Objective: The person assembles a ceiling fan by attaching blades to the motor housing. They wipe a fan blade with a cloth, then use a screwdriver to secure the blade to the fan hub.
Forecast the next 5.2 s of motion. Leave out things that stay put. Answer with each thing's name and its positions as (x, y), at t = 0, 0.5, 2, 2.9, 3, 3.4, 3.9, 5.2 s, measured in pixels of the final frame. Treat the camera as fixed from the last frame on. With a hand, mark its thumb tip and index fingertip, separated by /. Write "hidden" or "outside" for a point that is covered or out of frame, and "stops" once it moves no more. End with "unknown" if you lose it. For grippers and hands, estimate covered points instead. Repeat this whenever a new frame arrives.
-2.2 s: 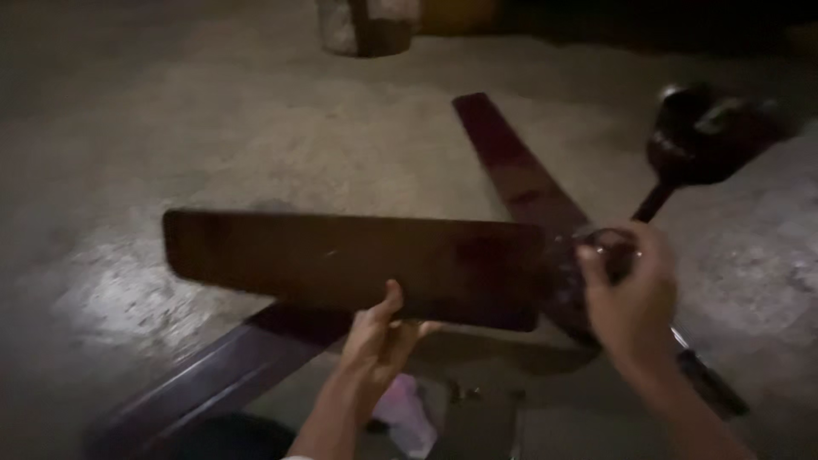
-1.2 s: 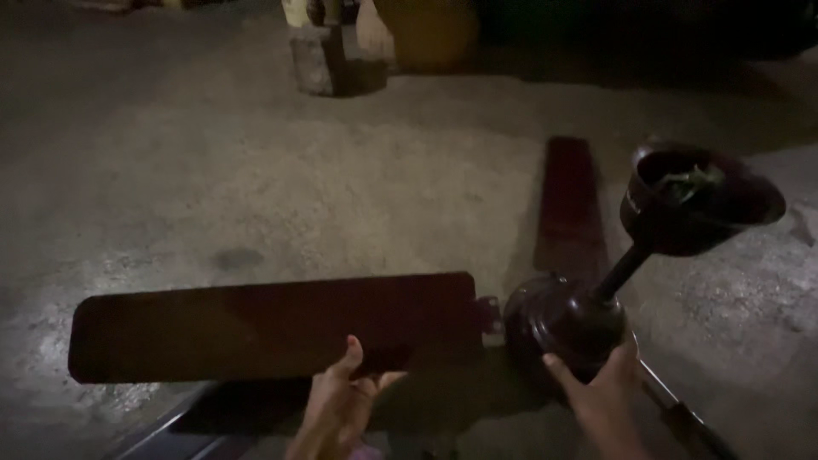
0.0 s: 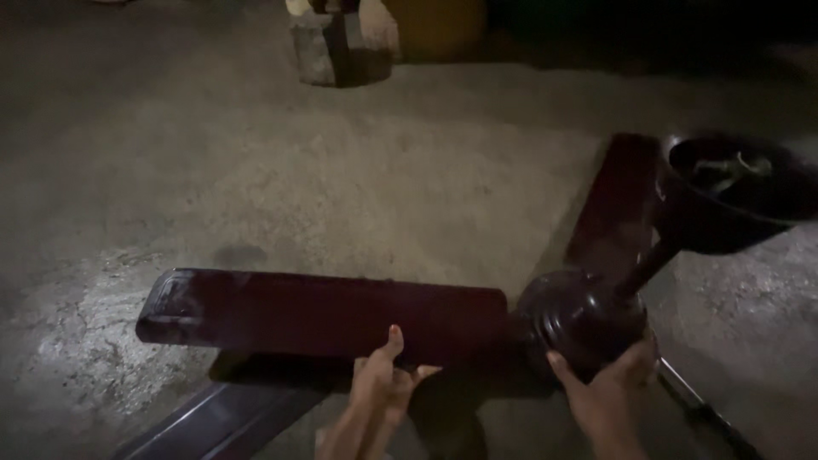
small metal screw: outside outside outside outside outside outside outside (539, 326)
left hand: (388, 325)/(410, 342) (394, 333)/(404, 360) (397, 336)/(413, 357) (400, 334)/(406, 357) (401, 332)/(409, 355) (400, 329)/(396, 362) (396, 331)/(409, 355) (392, 328)/(396, 354)
right hand: (551, 360)/(647, 347) (553, 367)/(653, 339) (556, 365)/(655, 332) (555, 369)/(654, 330) (556, 368)/(654, 329) (557, 367)/(654, 334) (521, 404)/(535, 386) (543, 329)/(543, 322)

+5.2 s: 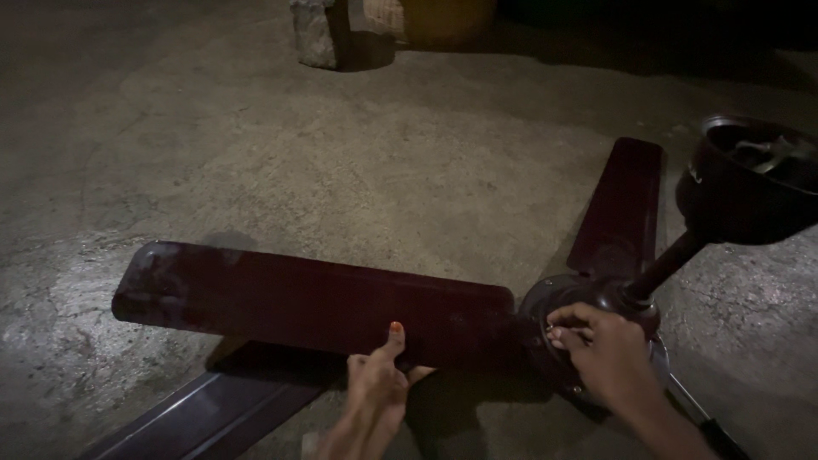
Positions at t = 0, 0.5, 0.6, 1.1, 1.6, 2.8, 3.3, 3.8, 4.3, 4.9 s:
maroon fan blade: (320, 307) (307, 308) stops
small metal screw: (551, 328) (549, 330) (548, 328) (536, 322) (533, 320) hidden hidden hidden hidden hidden
right hand: (552, 330)/(551, 324) (554, 332)/(551, 325) (554, 331)/(551, 324) (543, 336)/(540, 326) (542, 339)/(541, 328) (561, 348)/(550, 337) (543, 354)/(545, 328) (547, 354)/(550, 338) (535, 354)/(542, 336) (546, 355)/(547, 343)

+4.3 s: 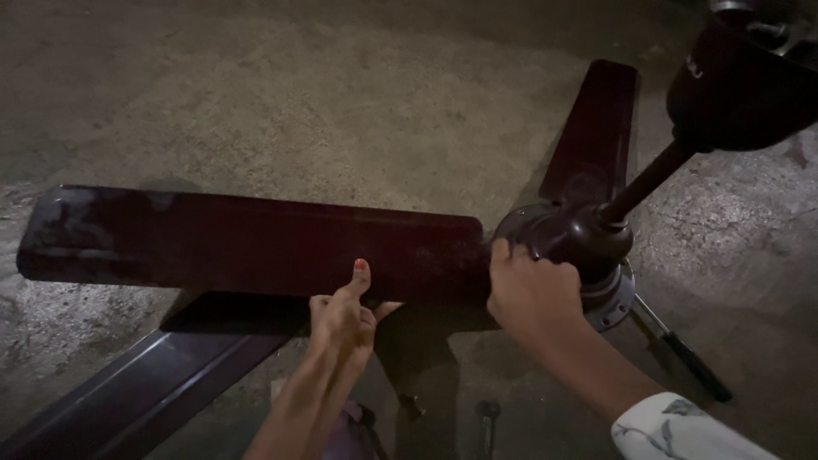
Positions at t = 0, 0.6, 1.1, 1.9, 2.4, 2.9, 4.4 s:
black-handled screwdriver: (672, 339) (672, 339) (672, 339) (672, 339) (672, 339) (672, 339) (743, 350)
left hand: (358, 260)/(350, 296) (362, 263)/(353, 293) (361, 261)/(353, 293) (363, 263)/(359, 293) (364, 263)/(356, 294) (367, 262)/(362, 294) (369, 258)/(366, 293)
right hand: (503, 283)/(511, 265) (514, 285)/(516, 273) (519, 276)/(504, 250) (497, 269)/(513, 262) (514, 285)/(511, 261) (516, 286)/(521, 270) (744, 369)/(738, 338)

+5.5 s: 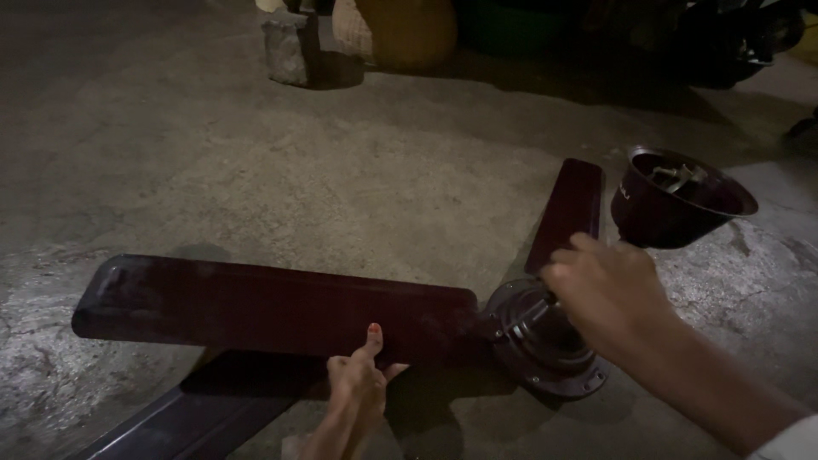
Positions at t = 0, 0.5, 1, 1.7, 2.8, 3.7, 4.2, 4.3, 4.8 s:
black-handled screwdriver: (543, 305) (539, 309) (543, 313) (543, 317) (534, 286) (528, 283) (535, 287) (531, 289) (528, 285)
right hand: (582, 289)/(577, 288) (563, 302)/(563, 290) (562, 297)/(564, 291) (553, 296)/(541, 280) (544, 273)/(535, 248) (526, 269)/(548, 264) (543, 271)/(543, 245) (525, 267)/(547, 258) (527, 271)/(537, 265)

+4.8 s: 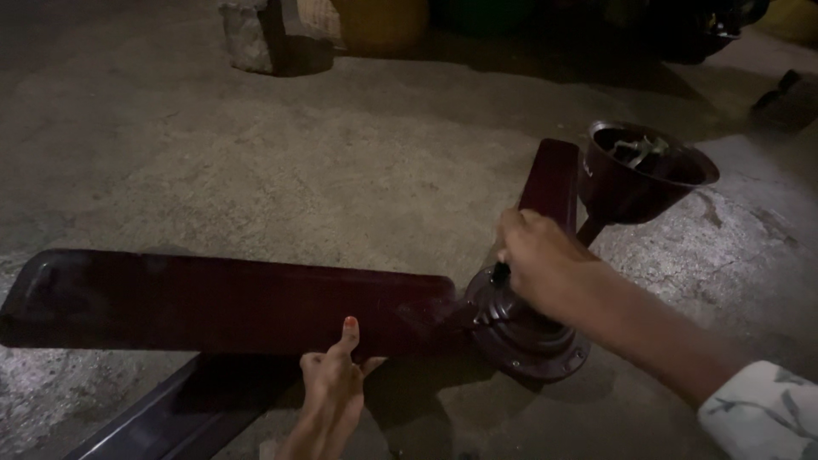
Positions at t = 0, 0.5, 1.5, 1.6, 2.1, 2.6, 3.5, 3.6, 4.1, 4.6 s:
maroon fan blade: (236, 307) (239, 309) (232, 309) (236, 306) (239, 306) (246, 307) (244, 311) (247, 314) stops
left hand: (353, 320)/(349, 351) (353, 318)/(351, 349) (348, 320)/(338, 358) (348, 319)/(333, 359) (350, 325)/(344, 352) (354, 324)/(351, 356) (352, 322)/(363, 343) (353, 326)/(361, 343) (355, 325)/(369, 340) (355, 327)/(357, 358)
right hand: (500, 257)/(511, 250) (505, 273)/(501, 260) (497, 243)/(521, 254) (507, 250)/(508, 239) (496, 248)/(523, 255) (481, 267)/(514, 260) (508, 265)/(524, 260) (505, 259)/(526, 269) (503, 273)/(507, 257) (501, 256)/(532, 273)

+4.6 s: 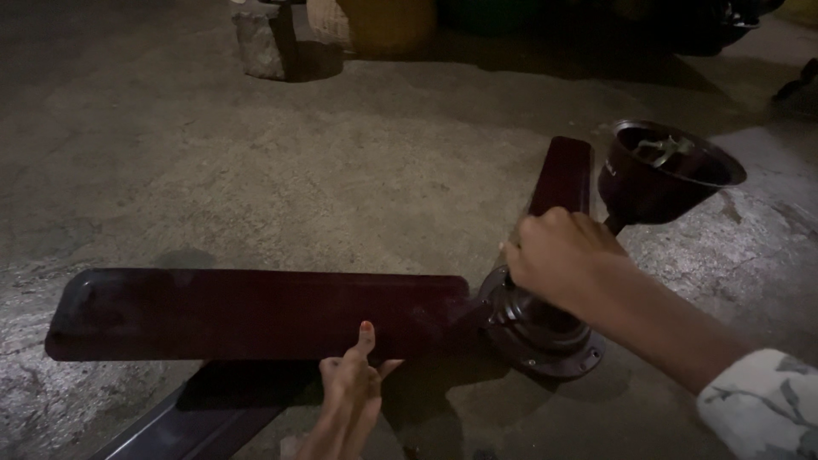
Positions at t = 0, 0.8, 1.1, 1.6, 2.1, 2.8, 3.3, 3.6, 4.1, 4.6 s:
maroon fan blade: (263, 316) (262, 313) (257, 314) (259, 319) (259, 322) (261, 321) (270, 322) (275, 324) (282, 326) (286, 330)
black-handled screwdriver: (513, 277) (510, 269) (506, 273) (504, 283) (498, 285) (515, 297) (531, 418) (532, 432) (519, 424) (521, 423)
left hand: (366, 323)/(369, 352) (367, 323)/(376, 339) (361, 324)/(368, 346) (362, 324)/(373, 343) (362, 330)/(373, 353) (355, 330)/(356, 368) (364, 323)/(363, 333) (356, 331)/(353, 332) (357, 333)/(338, 351) (361, 335)/(337, 350)
right hand: (509, 251)/(540, 268) (513, 254)/(529, 250) (509, 250)/(525, 253) (497, 252)/(517, 259) (512, 257)/(531, 273) (531, 270)/(543, 279) (586, 390)/(586, 413) (588, 416)/(584, 440) (564, 421)/(568, 423) (565, 416)/(563, 413)

